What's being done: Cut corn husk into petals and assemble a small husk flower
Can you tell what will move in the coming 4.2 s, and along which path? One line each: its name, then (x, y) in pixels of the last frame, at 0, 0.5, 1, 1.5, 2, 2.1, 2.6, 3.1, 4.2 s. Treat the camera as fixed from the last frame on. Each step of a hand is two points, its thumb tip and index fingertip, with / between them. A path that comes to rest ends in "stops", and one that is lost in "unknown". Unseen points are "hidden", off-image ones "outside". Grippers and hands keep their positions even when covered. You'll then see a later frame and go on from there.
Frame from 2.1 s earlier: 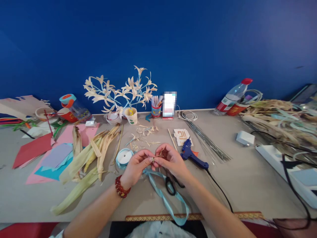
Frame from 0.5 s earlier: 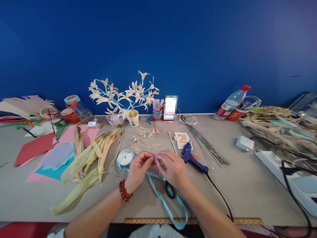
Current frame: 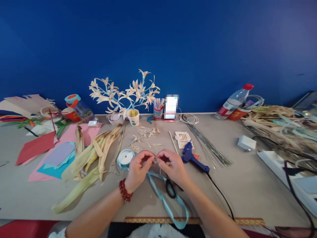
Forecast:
right hand: (158, 159)/(157, 161) (157, 158)/(157, 161) (158, 160)/(154, 160) (160, 160)/(157, 162) (160, 158)/(160, 159) (160, 158)/(160, 159) (159, 157)/(158, 158) (161, 157)/(163, 158) (159, 158)/(158, 161)

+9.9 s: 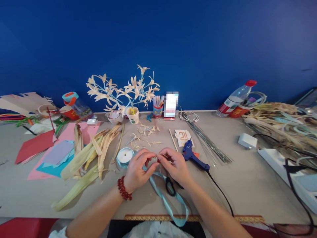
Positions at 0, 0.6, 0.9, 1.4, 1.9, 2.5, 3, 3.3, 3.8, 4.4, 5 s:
left hand: (155, 162)/(156, 157) (152, 160)/(154, 159) (152, 160)/(154, 158) (152, 160)/(155, 159) (153, 160)/(152, 152) (150, 158)/(153, 156) stops

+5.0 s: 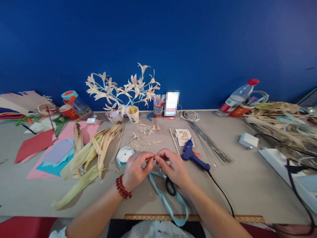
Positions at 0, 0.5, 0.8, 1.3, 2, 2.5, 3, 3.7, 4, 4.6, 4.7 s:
left hand: (151, 159)/(154, 157) (152, 160)/(155, 157) (150, 158)/(153, 157) (151, 158)/(154, 157) (150, 157)/(153, 155) (151, 157)/(153, 157) (153, 157)/(155, 160) (154, 157)/(154, 162) stops

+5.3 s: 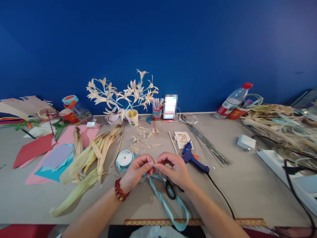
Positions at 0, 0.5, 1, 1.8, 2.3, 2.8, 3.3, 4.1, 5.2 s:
small corn husk strip: (155, 163) (155, 163) (136, 144) (154, 155) (158, 151) (159, 146) stops
thin floral wire: hidden hidden hidden hidden hidden hidden (212, 144) (261, 202) (204, 154)
left hand: (153, 162)/(153, 167) (153, 161)/(152, 164) (132, 145)/(133, 146) (149, 159)/(148, 157) (155, 157)/(156, 158) (155, 153)/(157, 153) (152, 154)/(155, 154) (153, 154)/(155, 154) (172, 173)/(172, 178)
right hand: (155, 165)/(157, 166) (159, 162)/(159, 160) (185, 141)/(184, 139) (211, 133)/(208, 132) (217, 151)/(217, 152) (225, 151)/(225, 152) (224, 152)/(225, 153) (276, 213)/(270, 217) (215, 168)/(216, 171)

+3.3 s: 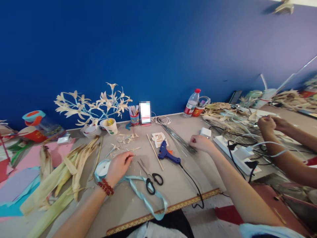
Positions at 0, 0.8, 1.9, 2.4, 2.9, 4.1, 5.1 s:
thin floral wire: (182, 139) (213, 174) (176, 148) (204, 189) (185, 195) (155, 146) (149, 155)
left hand: (131, 157)/(134, 157) (132, 157)/(134, 157) (145, 167)/(146, 172) (146, 166)/(147, 172) (163, 173)/(164, 178) (152, 157)/(156, 159) (135, 178)/(138, 160)
right hand: (191, 143)/(192, 144) (219, 178)/(219, 184) (185, 157)/(186, 160) (210, 205)/(219, 209) (203, 231)/(208, 234) (153, 151)/(152, 154) (157, 147)/(157, 150)

